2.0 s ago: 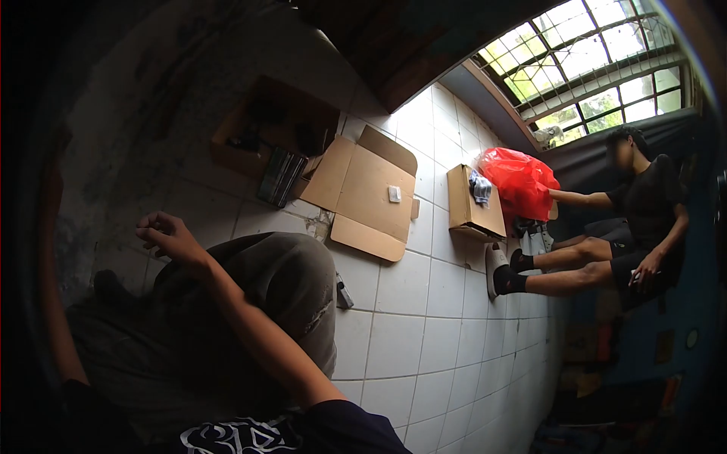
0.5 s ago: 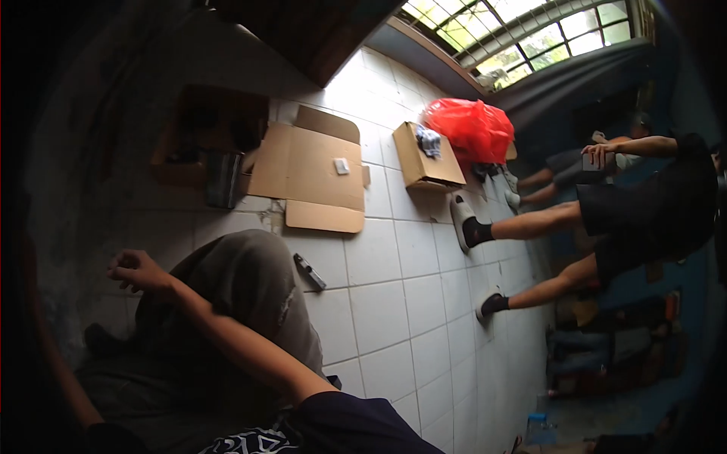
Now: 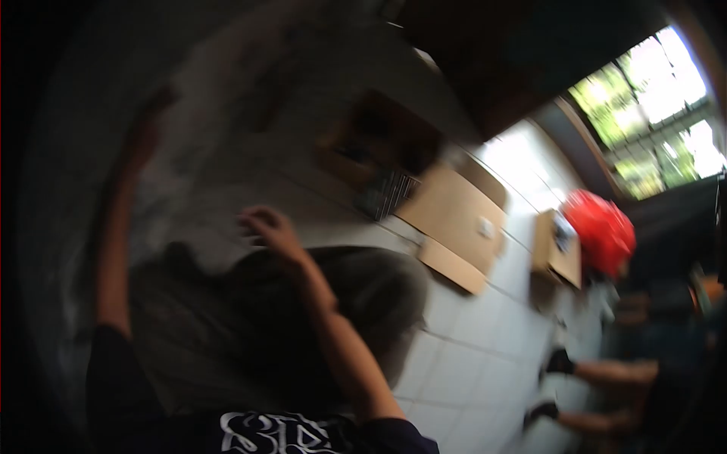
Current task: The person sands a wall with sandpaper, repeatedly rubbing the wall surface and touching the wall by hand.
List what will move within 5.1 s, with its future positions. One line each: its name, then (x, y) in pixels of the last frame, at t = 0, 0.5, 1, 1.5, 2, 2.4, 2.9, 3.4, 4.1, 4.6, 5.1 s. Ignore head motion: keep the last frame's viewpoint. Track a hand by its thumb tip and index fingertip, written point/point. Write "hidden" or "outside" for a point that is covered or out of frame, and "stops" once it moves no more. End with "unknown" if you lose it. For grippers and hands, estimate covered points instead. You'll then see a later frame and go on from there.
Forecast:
folded gray-brown sandpaper: hidden (109, 150) hidden hidden hidden (144, 96) (163, 85) (153, 109) (161, 97) hidden hidden
slim dark metallic vape: (424, 317) (424, 317) (424, 317) hidden hidden hidden hidden hidden (464, 305) outside outside
left hand: (154, 117)/(172, 93) (114, 162)/(128, 130) (154, 101)/(175, 81) (138, 122)/(159, 98) (143, 113)/(159, 90) (152, 108)/(157, 97) (162, 98)/(174, 79) (160, 127)/(165, 96) (159, 120)/(170, 89) (122, 161)/(127, 123) (141, 119)/(150, 84)
right hand: (247, 214)/(243, 211) (228, 215)/(227, 210) (314, 265)/(302, 248) (475, 432)/(454, 430) (475, 372)/(465, 349) (451, 329)/(439, 305) (331, 336)/(330, 316) (424, 321)/(428, 314) (466, 311)/(463, 294) outside outside

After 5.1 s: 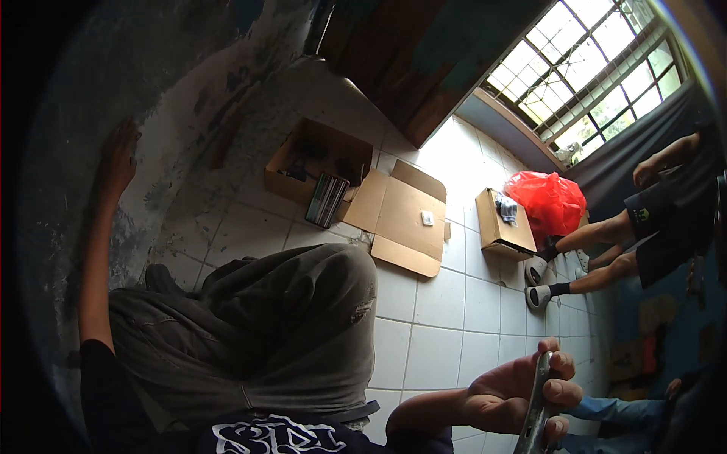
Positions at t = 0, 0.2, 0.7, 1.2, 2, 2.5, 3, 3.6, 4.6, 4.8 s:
folded gray-brown sandpaper: hidden hidden (118, 142) (93, 182) (109, 152) (119, 136) (116, 220) (102, 234) stops
slim dark metallic vape: (537, 405) (539, 408) (534, 392) (422, 278) hidden hidden hidden hidden hidden hidden
left hand: (125, 154)/(133, 123) (122, 160)/(130, 129) (114, 165)/(124, 132) (95, 204)/(95, 166) (102, 174)/(106, 142) (126, 150)/(131, 132) (114, 229)/(112, 202) (88, 244)/(97, 207) stops
right hand: (505, 417)/(548, 418) (507, 417)/(552, 421) (501, 403)/(546, 404) (415, 286)/(419, 279) (390, 307)/(400, 300) (262, 278)/(267, 260) (236, 266)/(234, 254) (238, 275)/(236, 262) stops

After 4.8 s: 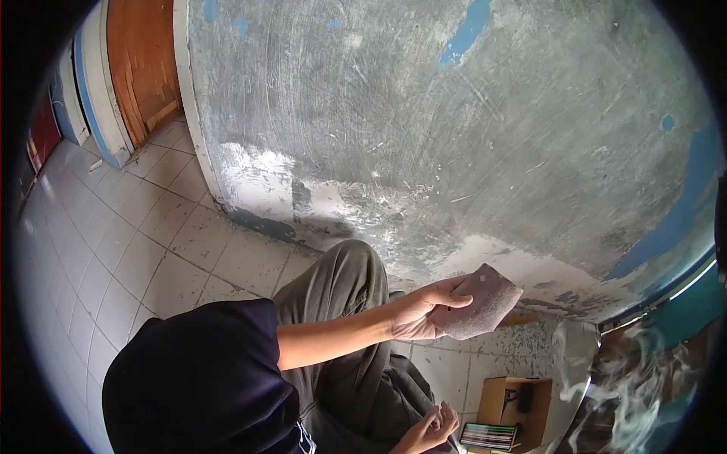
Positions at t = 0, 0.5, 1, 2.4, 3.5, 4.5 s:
folded gray-brown sandpaper: (477, 303) (469, 271) (491, 236) (490, 232) (493, 238) (493, 323)
left hand: (472, 294)/(491, 280) (462, 281)/(483, 278) (488, 249)/(501, 243) (483, 241)/(504, 237) (493, 255)/(505, 252) (492, 317)/(507, 308)
right hand: (436, 410)/(446, 404) (435, 409)/(447, 404) (433, 406)/(442, 403) (429, 406)/(439, 403) (427, 407)/(431, 405) (426, 402)/(433, 399)

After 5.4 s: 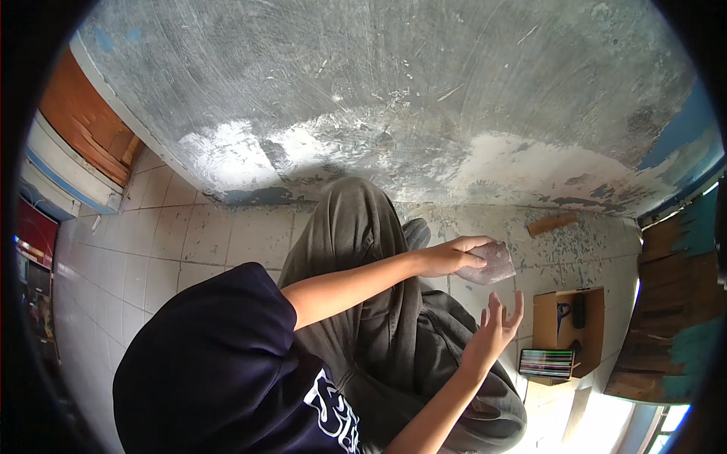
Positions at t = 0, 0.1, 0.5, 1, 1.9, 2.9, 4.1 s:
folded gray-brown sandpaper: (486, 262) (487, 264) (486, 265) (484, 273) (492, 161) (519, 151) (494, 161)
left hand: (484, 262)/(496, 244) (485, 263)/(497, 245) (484, 264)/(496, 245) (486, 273)/(500, 259) (483, 166)/(513, 155) (507, 147)/(533, 147) (485, 158)/(512, 152)
right hand: (494, 298)/(518, 291) (498, 297)/(522, 289) (504, 295)/(527, 292) (496, 293)/(515, 283) (511, 333)/(513, 321) (512, 383)/(518, 370) outside

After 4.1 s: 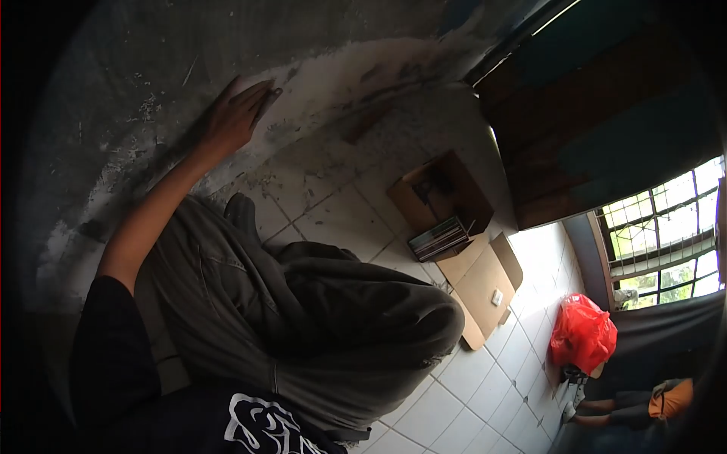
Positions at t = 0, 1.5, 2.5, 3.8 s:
folded gray-brown sandpaper: (264, 102) (253, 105) (305, 205) (301, 210)
left hand: (254, 105)/(277, 85) (246, 112)/(259, 93) (283, 190)/(313, 187) (284, 213)/(293, 211)
right hand: outside/(438, 453) (377, 263)/(376, 258) (325, 225)/(334, 201) (315, 223)/(331, 210)

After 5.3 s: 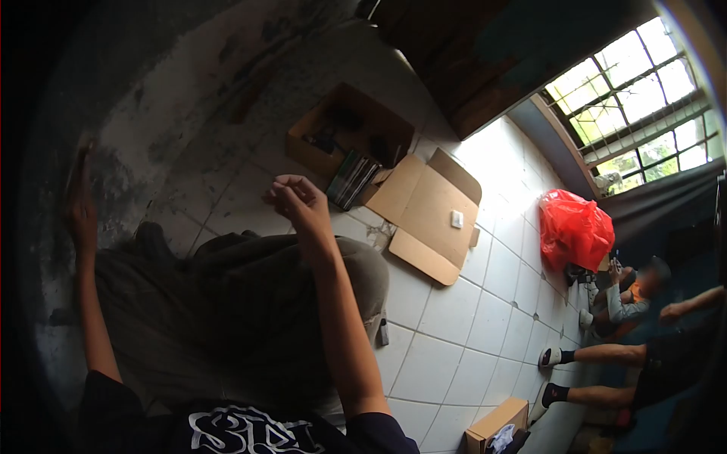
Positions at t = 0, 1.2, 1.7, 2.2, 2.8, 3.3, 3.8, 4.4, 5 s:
folded gray-brown sandpaper: (86, 153) (90, 115) (97, 134) (100, 127) (133, 89) (127, 106) (154, 141) (198, 199) (205, 209)
left hand: (84, 176)/(88, 148) (97, 131)/(98, 101) (104, 155)/(102, 122) (93, 142)/(93, 114) (142, 116)/(139, 78) (134, 143)/(134, 92) (132, 141)/(161, 120) (189, 204)/(207, 181) (196, 213)/(210, 195)
right hand: (278, 181)/(276, 178) (288, 198)/(281, 191) (284, 196)/(288, 186) (279, 205)/(280, 200) (278, 212)/(277, 208) (275, 226)/(278, 215) (265, 210)/(264, 207) (244, 210)/(258, 173) (228, 227)/(249, 169)

